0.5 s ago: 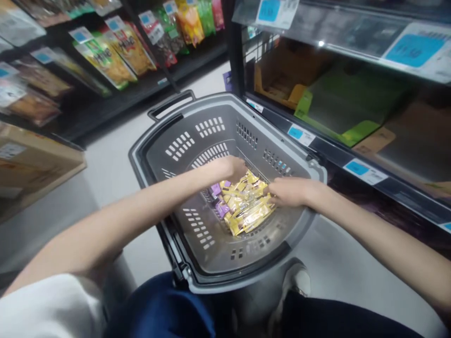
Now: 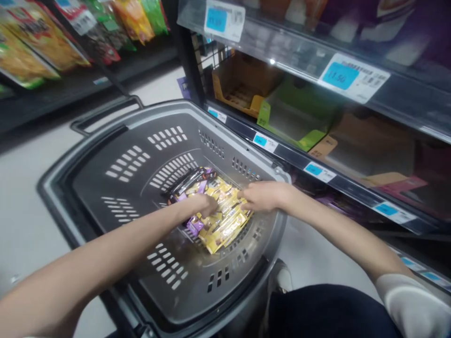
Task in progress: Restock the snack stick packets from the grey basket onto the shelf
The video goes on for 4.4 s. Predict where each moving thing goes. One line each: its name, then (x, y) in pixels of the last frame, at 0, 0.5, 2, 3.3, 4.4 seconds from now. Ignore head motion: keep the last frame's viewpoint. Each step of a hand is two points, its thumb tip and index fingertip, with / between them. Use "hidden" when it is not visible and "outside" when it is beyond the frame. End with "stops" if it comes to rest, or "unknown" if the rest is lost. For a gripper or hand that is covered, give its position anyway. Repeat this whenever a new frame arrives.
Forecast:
left hand: (219, 219)/(217, 213) (231, 174)/(229, 175) (238, 178)/(237, 176) (229, 177)/(232, 176) (237, 183)/(249, 165)
right hand: (242, 209)/(243, 202) (243, 203)/(251, 199) (231, 175)/(242, 181) (234, 179)/(237, 180) (231, 174)/(249, 170)

